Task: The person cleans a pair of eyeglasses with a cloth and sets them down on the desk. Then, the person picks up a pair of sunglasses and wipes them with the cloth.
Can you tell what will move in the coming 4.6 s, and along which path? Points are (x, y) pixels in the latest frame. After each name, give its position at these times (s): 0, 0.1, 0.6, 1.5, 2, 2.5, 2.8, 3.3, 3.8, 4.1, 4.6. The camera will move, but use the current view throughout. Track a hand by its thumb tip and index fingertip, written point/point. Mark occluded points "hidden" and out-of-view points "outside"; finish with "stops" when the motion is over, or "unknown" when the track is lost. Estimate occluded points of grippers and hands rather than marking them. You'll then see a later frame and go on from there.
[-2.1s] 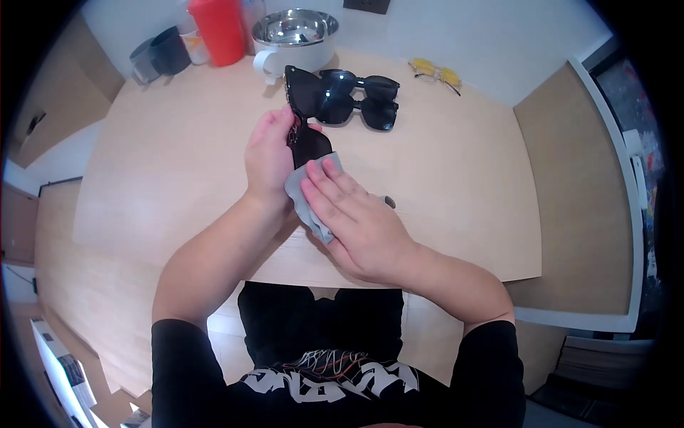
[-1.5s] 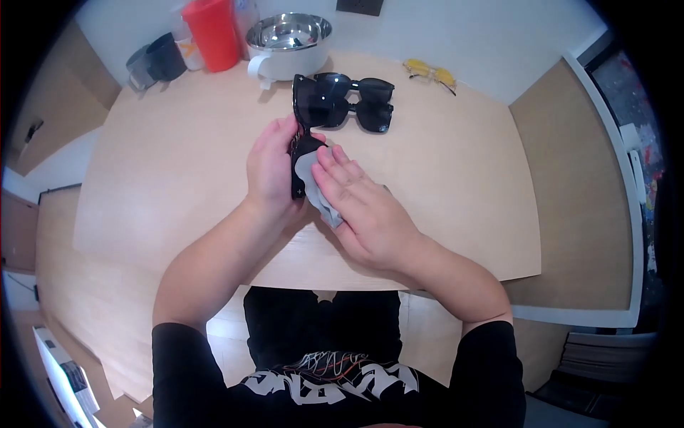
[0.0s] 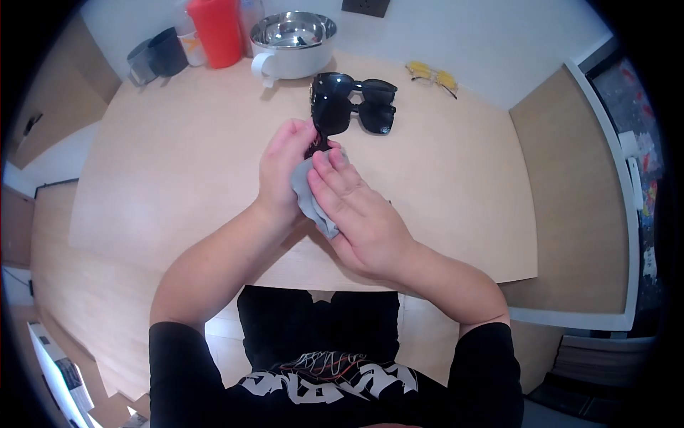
black sunglasses with gold chain arms: (321, 140) (317, 138) (324, 137) (316, 137) (319, 138) (302, 129) (313, 135) (315, 138) (306, 130) (320, 138) (302, 127)
gray cleaning cloth: (311, 195) (307, 199) (323, 181) (320, 188) (320, 183) (304, 208) (314, 194) (317, 189) (307, 205) (323, 177) (311, 195)
left hand: (303, 123)/(318, 131) (299, 120)/(315, 127) (306, 127)/(315, 137) (299, 125)/(312, 129) (302, 124)/(314, 129) (281, 111)/(299, 116) (294, 119)/(310, 125) (298, 121)/(312, 129) (283, 113)/(301, 117) (299, 123)/(315, 126) (283, 112)/(299, 118)
right hand: (327, 224)/(313, 173) (324, 228)/(309, 178) (334, 213)/(325, 159) (335, 216)/(323, 164) (334, 212)/(324, 158) (325, 238)/(304, 191) (332, 223)/(318, 171) (330, 220)/(318, 165) (329, 234)/(310, 185) (338, 208)/(327, 154) (327, 230)/(299, 186)

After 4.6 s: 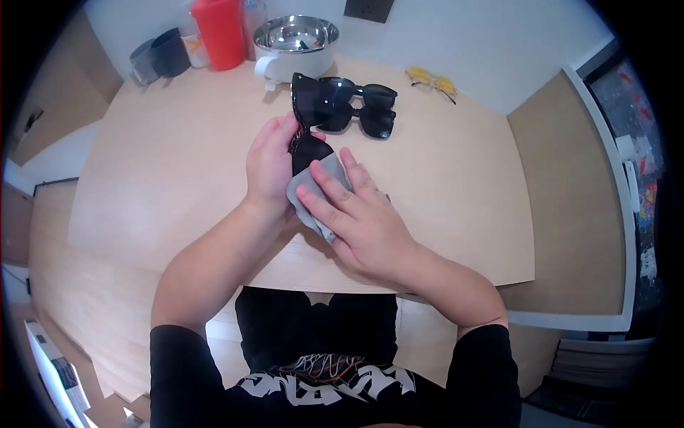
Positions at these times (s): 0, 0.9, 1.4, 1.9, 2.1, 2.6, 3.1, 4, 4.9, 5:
black sunglasses with gold chain arms: (306, 131) (316, 137) (313, 137) (311, 136) (317, 138) (317, 138) (317, 139) (320, 140) (367, 173) (367, 176)
gray cleaning cloth: (313, 197) (323, 191) (319, 200) (317, 201) (325, 185) (322, 195) (324, 195) (352, 173) (416, 164) (400, 175)
left hand: (287, 115)/(302, 122) (300, 124)/(316, 128) (297, 121)/(311, 129) (296, 119)/(310, 125) (299, 121)/(314, 126) (298, 122)/(315, 127) (300, 123)/(316, 128) (303, 119)/(311, 132) (358, 181)/(344, 178) (356, 184)/(344, 180)
right hand: (328, 232)/(303, 189) (339, 218)/(321, 173) (337, 220)/(312, 181) (333, 228)/(310, 186) (345, 210)/(324, 168) (336, 223)/(316, 179) (338, 223)/(318, 179) (365, 196)/(355, 152) (402, 160)/(405, 148) (383, 176)/(388, 161)

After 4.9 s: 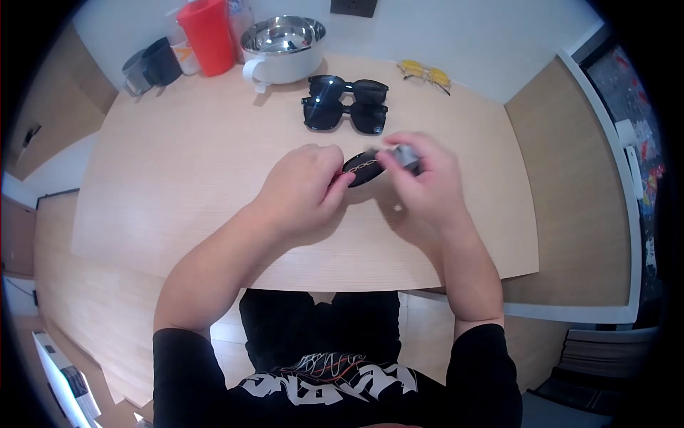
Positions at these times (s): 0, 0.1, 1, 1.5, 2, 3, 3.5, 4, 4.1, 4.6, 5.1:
black sunglasses with gold chain arms: (356, 170) (356, 173) (341, 151) (354, 139) (331, 145) (352, 189) (349, 193) (347, 194) (347, 194) (358, 183) (348, 150)
gray cleaning cloth: (405, 158) (389, 170) (417, 156) (415, 162) (410, 166) (409, 182) (407, 184) (413, 181) (416, 180) (417, 185) (411, 192)
left hand: (347, 178)/(333, 177) (346, 181)/(333, 178) (303, 124)/(283, 131) (304, 131)/(287, 130) (276, 102)/(269, 102) (296, 155)/(290, 154) (295, 163)/(290, 149) (280, 185)/(295, 177) (283, 191)/(295, 184) (297, 179)/(296, 177) (298, 170)/(290, 180)
right hand: (390, 155)/(393, 143) (372, 172)/(377, 157) (399, 140)/(397, 143) (420, 130)/(415, 133) (387, 152)/(390, 154) (393, 153)/(404, 165) (389, 155)/(403, 165) (400, 149)/(405, 152) (407, 144)/(413, 145) (402, 179)/(392, 169) (395, 169)/(396, 172)

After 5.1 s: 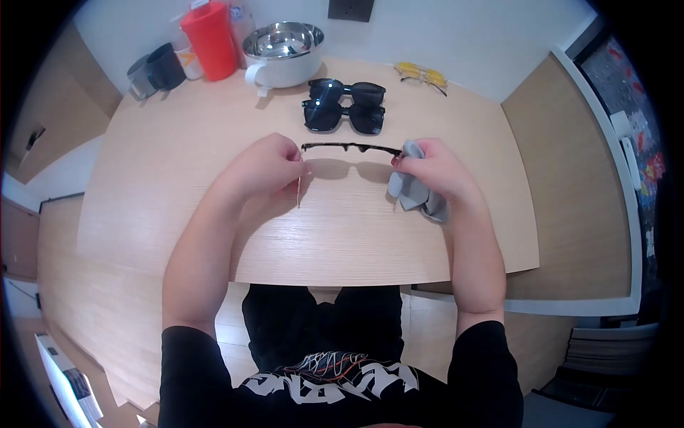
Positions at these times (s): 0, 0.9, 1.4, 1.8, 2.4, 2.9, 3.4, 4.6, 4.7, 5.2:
black sunglasses with gold chain arms: (352, 148) (364, 205) (349, 218) (339, 217) (340, 225) (351, 228) (357, 229) (372, 228) (376, 228) (377, 226)
gray cleaning cloth: (413, 186) (388, 149) (357, 161) (360, 164) (362, 172) (363, 173) (361, 175) (360, 183) (360, 183) (359, 190)
left hand: (306, 168)/(298, 177) (323, 175)/(318, 174) (328, 178)/(320, 175) (319, 176)/(315, 174) (324, 179)/(317, 172) (326, 180)/(319, 179) (326, 181)/(319, 180) (349, 196)/(350, 168) stops
right hand: (397, 164)/(398, 167) (393, 132)/(396, 124) (357, 158)/(354, 152) (358, 159)/(354, 156) (355, 183)/(354, 178) (363, 184)/(356, 180) (365, 186)/(349, 178) (355, 191)/(348, 180) (356, 194)/(348, 179) (357, 200)/(343, 185)

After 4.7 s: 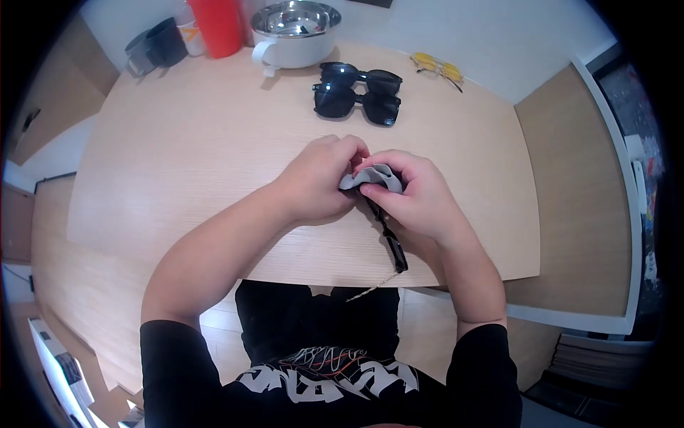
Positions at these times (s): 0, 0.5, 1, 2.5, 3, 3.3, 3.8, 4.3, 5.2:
black sunglasses with gold chain arms: (386, 228) (387, 226) (392, 231) (378, 200) (379, 201) (381, 203) (384, 203) stops
gray cleaning cloth: (373, 178) (371, 185) (370, 193) (393, 198) (389, 202) (381, 213) (385, 210) (400, 196) (405, 208)
left hand: (360, 192)/(362, 160) (356, 193)/(359, 157) (356, 190)/(357, 163) (347, 183)/(346, 178) (347, 184)/(348, 177) (349, 183)/(348, 177) (346, 182)/(347, 176) stops
right hand: (367, 190)/(360, 172) (367, 196)/(354, 178) (377, 200)/(357, 180) (386, 209)/(391, 207) (387, 216)/(396, 204) (387, 209)/(394, 188) (387, 210)/(395, 195) (383, 218)/(392, 214) (409, 229)/(409, 222)

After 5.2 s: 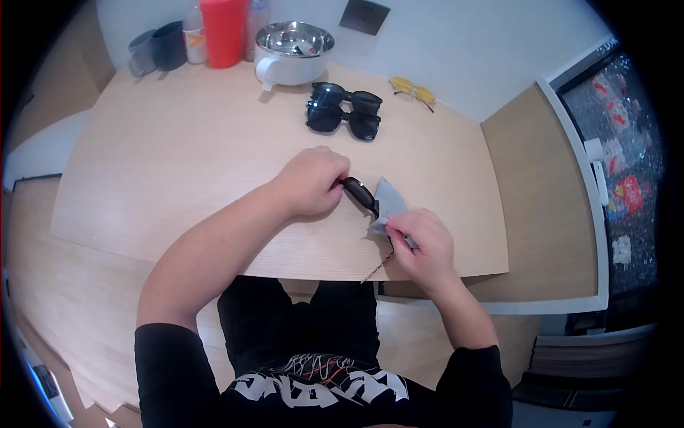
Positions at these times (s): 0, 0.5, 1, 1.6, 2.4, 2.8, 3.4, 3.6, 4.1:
gray cleaning cloth: (389, 211) (401, 221) (407, 234) (411, 229) (376, 215) (385, 213) (394, 206) (392, 205) (397, 207)
left hand: (337, 186)/(337, 181) (338, 186)/(338, 180) (339, 185)/(339, 182) (338, 185)/(338, 181) (336, 186)/(337, 182) (337, 185)/(340, 181) (348, 197)/(355, 189) (353, 202)/(358, 196) (348, 177)/(354, 170)
right hand: (393, 228)/(393, 222) (406, 249)/(408, 245) (402, 255)/(405, 252) (424, 239)/(427, 232) (373, 224)/(375, 219) (384, 218)/(387, 215) (394, 207)/(395, 207) stops

